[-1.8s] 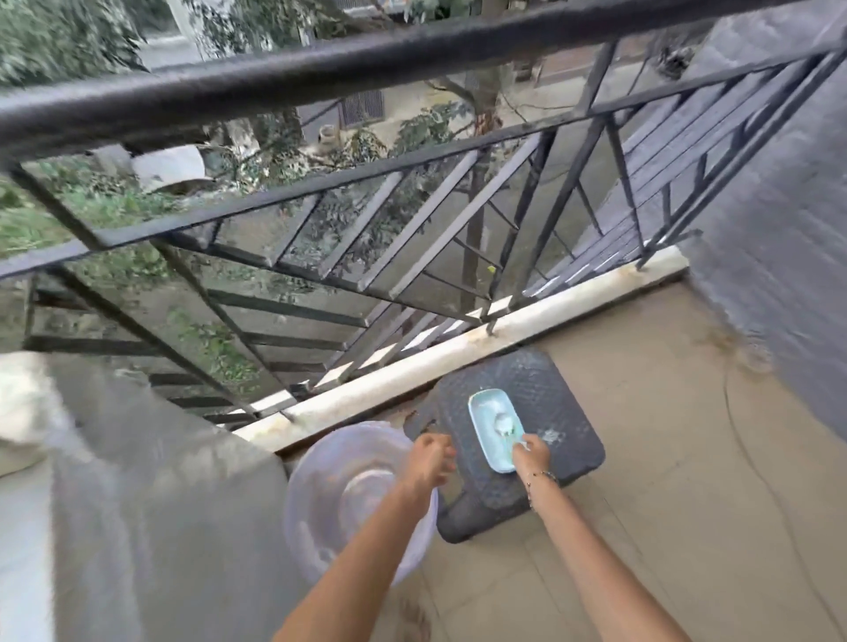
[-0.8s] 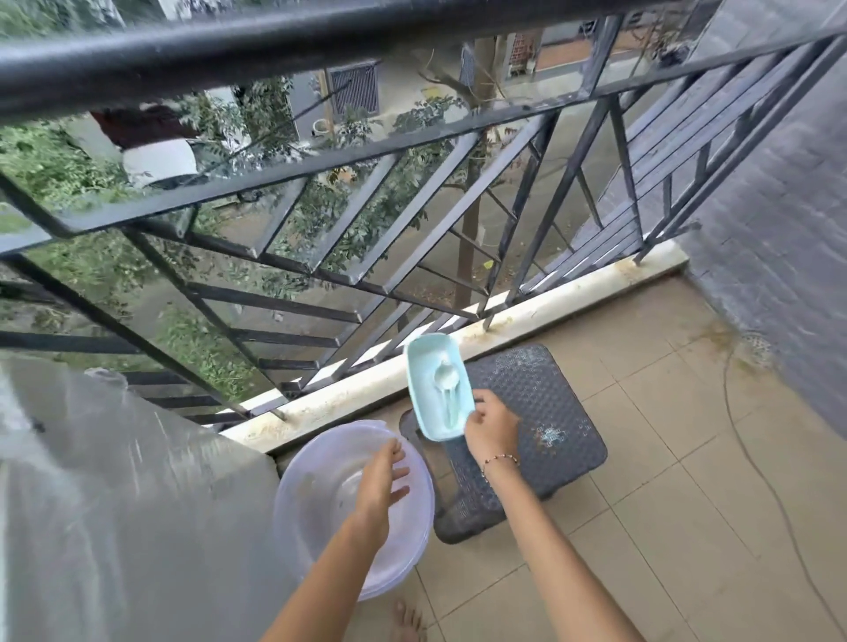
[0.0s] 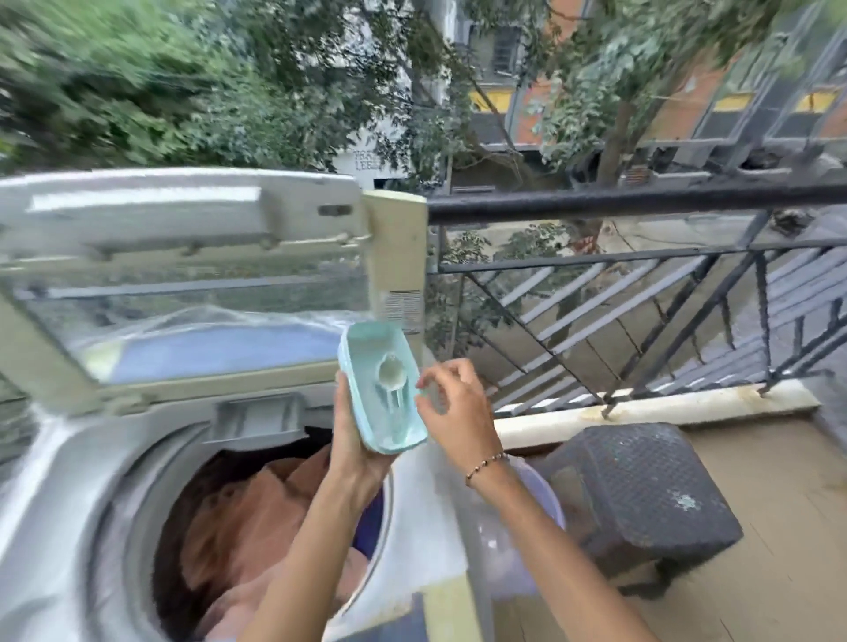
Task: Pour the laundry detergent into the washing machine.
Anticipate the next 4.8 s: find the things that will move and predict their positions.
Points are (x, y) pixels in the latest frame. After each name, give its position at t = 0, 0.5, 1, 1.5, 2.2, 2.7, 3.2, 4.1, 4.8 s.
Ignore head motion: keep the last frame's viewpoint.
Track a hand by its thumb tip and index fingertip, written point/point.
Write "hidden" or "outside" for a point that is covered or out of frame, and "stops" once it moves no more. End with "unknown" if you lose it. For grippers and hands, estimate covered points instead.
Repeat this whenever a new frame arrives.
light blue detergent tub: (383, 387) (212, 457) (182, 440) (186, 429) (160, 403) (175, 415) (175, 419) (163, 427) (171, 431)
small pale green scoop: (392, 376) (196, 431) (159, 402) (139, 397) (121, 460) (161, 432) (143, 468) (145, 451) (153, 475)
left hand: (350, 367)/(399, 366) (174, 451)/(259, 437) (119, 442)/(216, 404) (139, 416)/(180, 401) (94, 390)/(159, 387) (118, 391)/(180, 390) (116, 400)/(175, 404) (99, 413)/(172, 410) (115, 415)/(177, 417)
right hand: (418, 401)/(416, 390) (202, 450)/(213, 452) (156, 421)/(157, 410) (145, 417)/(139, 408) (142, 467)/(139, 465) (187, 412)/(167, 424) (160, 461)/(160, 461) (177, 446)/(160, 454) (150, 477)/(156, 478)

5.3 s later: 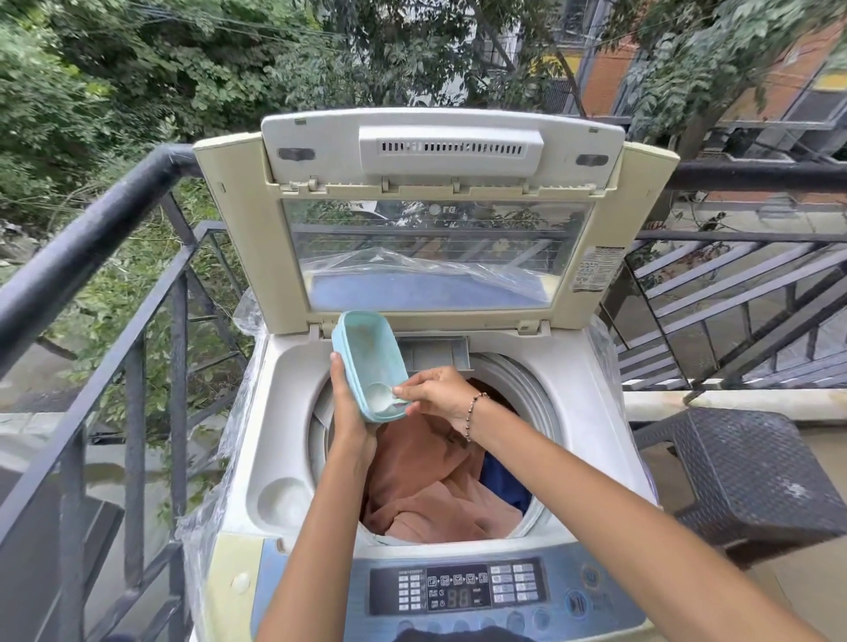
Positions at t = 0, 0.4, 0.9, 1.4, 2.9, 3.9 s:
light blue detergent tub: (371, 367) (369, 381) (370, 380) (378, 381) (359, 355) (401, 331)
small pale green scoop: (381, 397) (431, 338) (432, 343) (380, 348) (389, 370) (391, 377)
left hand: (340, 351)/(379, 351) (332, 369)/(364, 369) (336, 368)/(367, 367) (350, 359)/(385, 366) (327, 338)/(368, 338) (390, 318)/(400, 309)
right hand: (395, 397)/(401, 396) (440, 341)/(448, 343) (443, 353)/(444, 352) (405, 346)/(400, 352) (404, 370)/(407, 374) (399, 370)/(407, 373)

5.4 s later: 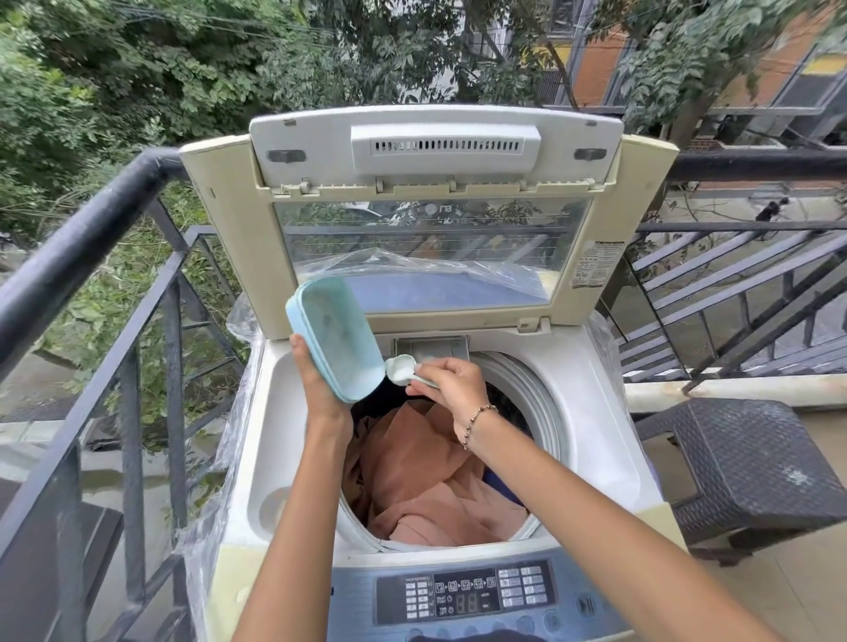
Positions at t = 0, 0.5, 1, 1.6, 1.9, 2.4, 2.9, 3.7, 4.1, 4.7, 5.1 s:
light blue detergent tub: (336, 339) (351, 366) (363, 379) (380, 385) (383, 390) (385, 391) (378, 393) (390, 390) (410, 396) (516, 376) (689, 368)
small pale green scoop: (402, 371) (433, 347) (433, 345) (394, 416) (390, 421) (395, 425) (430, 347) (389, 355) (407, 393) (523, 373) (692, 368)
left hand: (300, 332)/(337, 318) (310, 362)/(342, 350) (323, 372)/(359, 364) (349, 369)/(391, 376) (354, 370)/(392, 380) (356, 369)/(396, 380) (345, 378)/(380, 385) (356, 372)/(410, 376) (381, 383)/(443, 384) (491, 374)/(492, 376) (668, 363)/(665, 367)
right hand: (414, 368)/(421, 370) (442, 353)/(449, 355) (442, 357)/(444, 358) (410, 406)/(406, 407) (410, 408)/(402, 413) (407, 412)/(407, 409) (442, 350)/(447, 348) (401, 360)/(412, 363) (428, 373)/(436, 372) (553, 374)/(549, 366) (733, 370)/(726, 363)

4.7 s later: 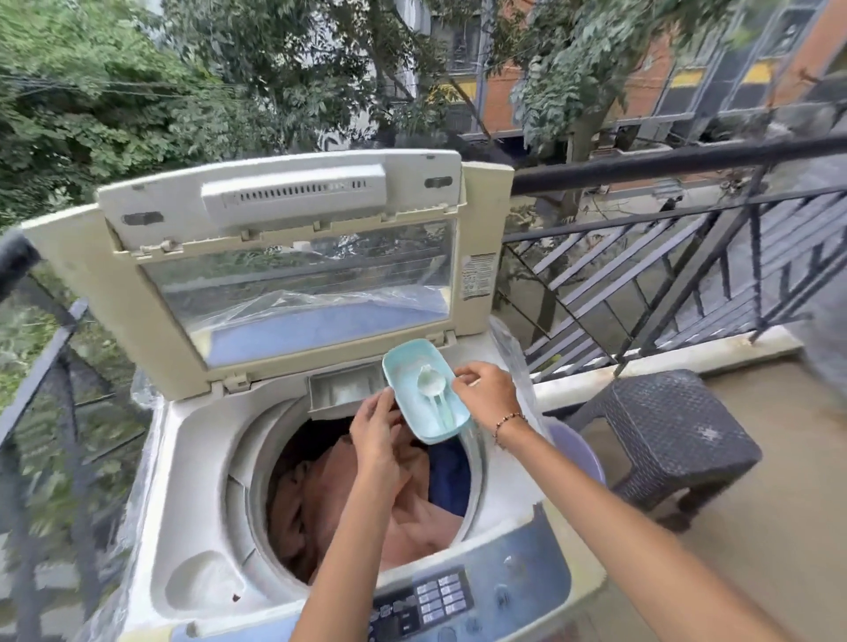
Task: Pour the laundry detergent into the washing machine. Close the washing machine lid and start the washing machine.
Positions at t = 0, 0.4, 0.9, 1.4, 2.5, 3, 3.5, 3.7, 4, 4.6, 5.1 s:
light blue detergent tub: (425, 390) (583, 353) (708, 382) (693, 412) (686, 418) stops
small pale green scoop: (433, 387) (584, 354) (708, 386) (695, 415) (686, 419) stops
left hand: (397, 393)/(399, 395) (559, 354)/(558, 358) (692, 385)/(703, 382) (697, 414)/(697, 409) (590, 327)/(594, 330) (357, 375)/(355, 378) (317, 415)/(314, 412) (315, 409)/(314, 410) (312, 396)/(309, 399) (307, 382)/(306, 389) (306, 375)/(305, 388)
right hand: (456, 382)/(452, 375) (614, 350)/(608, 344) (725, 389)/(722, 388) (721, 420)/(706, 416) (605, 340)/(604, 331) (414, 374)/(412, 369) (384, 398)/(386, 389) (384, 392)/(387, 386) (381, 381)/(385, 378) (377, 368)/(383, 367) (376, 364)/(387, 368)

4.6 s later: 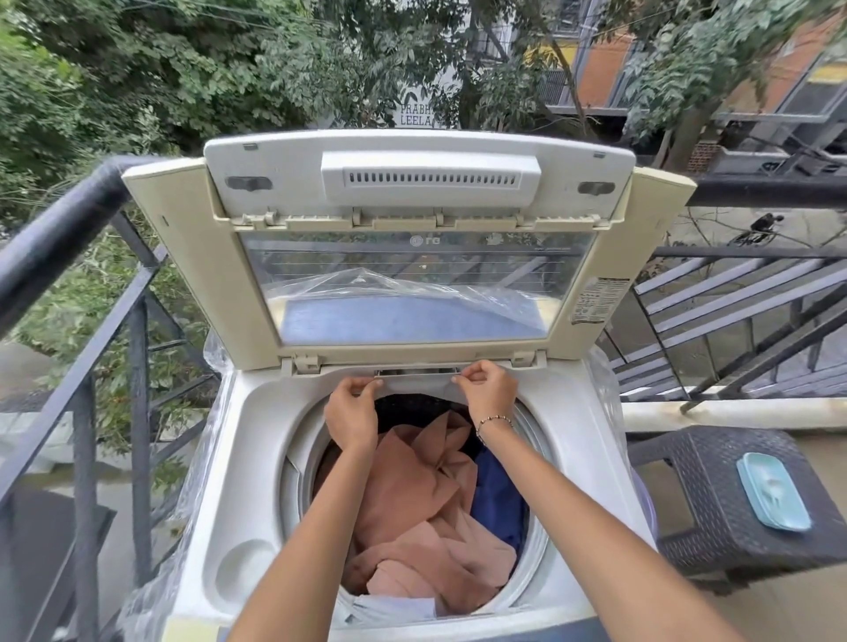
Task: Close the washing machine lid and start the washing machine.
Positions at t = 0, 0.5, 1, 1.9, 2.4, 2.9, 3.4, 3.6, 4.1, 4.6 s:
washing machine lid with window: (414, 255) (414, 255) (414, 255) (415, 262) (409, 303) (424, 469) (424, 479) stops
left hand: (377, 378)/(373, 384) (377, 371)/(373, 384) (376, 353)/(383, 377) (406, 130)/(384, 139) (431, 230)/(391, 241) (428, 610)/(411, 579) (406, 624)/(406, 596) (404, 621)/(406, 605) (398, 620)/(402, 610) (401, 626)/(412, 627)
right hand: (452, 377)/(460, 378) (450, 372)/(463, 379) (463, 356)/(470, 385) (515, 135)/(510, 129) (531, 252)/(520, 253) (512, 622)/(509, 591) (509, 619)/(495, 608) (508, 611)/(491, 595) (508, 619)/(495, 593) outside

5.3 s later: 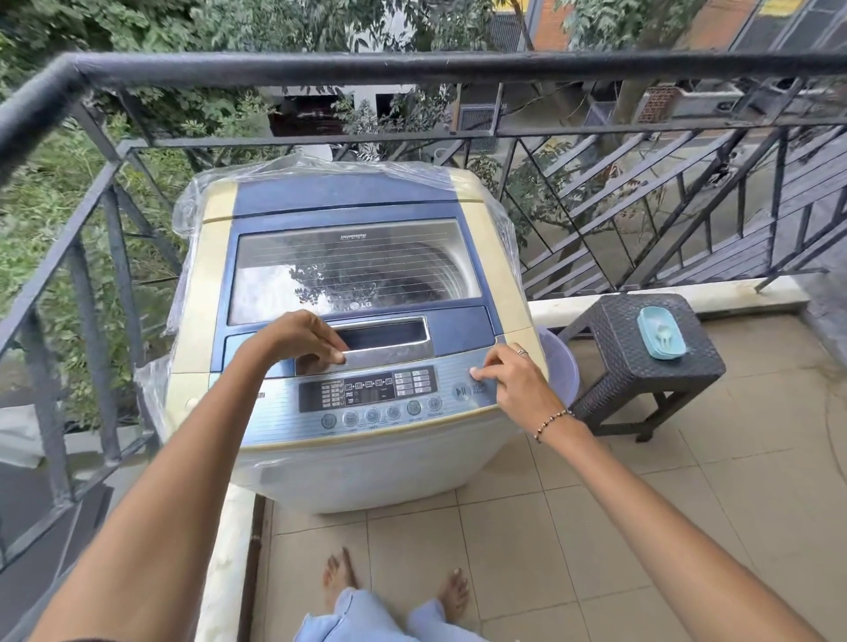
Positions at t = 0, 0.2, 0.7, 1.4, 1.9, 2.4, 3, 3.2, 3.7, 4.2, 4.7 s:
left hand: (341, 363)/(345, 356) (341, 364)/(344, 354) (339, 364)/(342, 360) (340, 361)/(340, 358) (342, 358)/(342, 356) (342, 359)/(344, 355) (362, 367)/(362, 357) stops
right hand: (491, 372)/(476, 374) (496, 377)/(476, 386) (505, 396)/(478, 375) (400, 440)/(373, 413) (367, 440)/(351, 423) (360, 447)/(351, 433) (387, 440)/(378, 419) (436, 427)/(428, 407) (475, 412)/(466, 392) (472, 411)/(461, 395) (470, 421)/(463, 391)

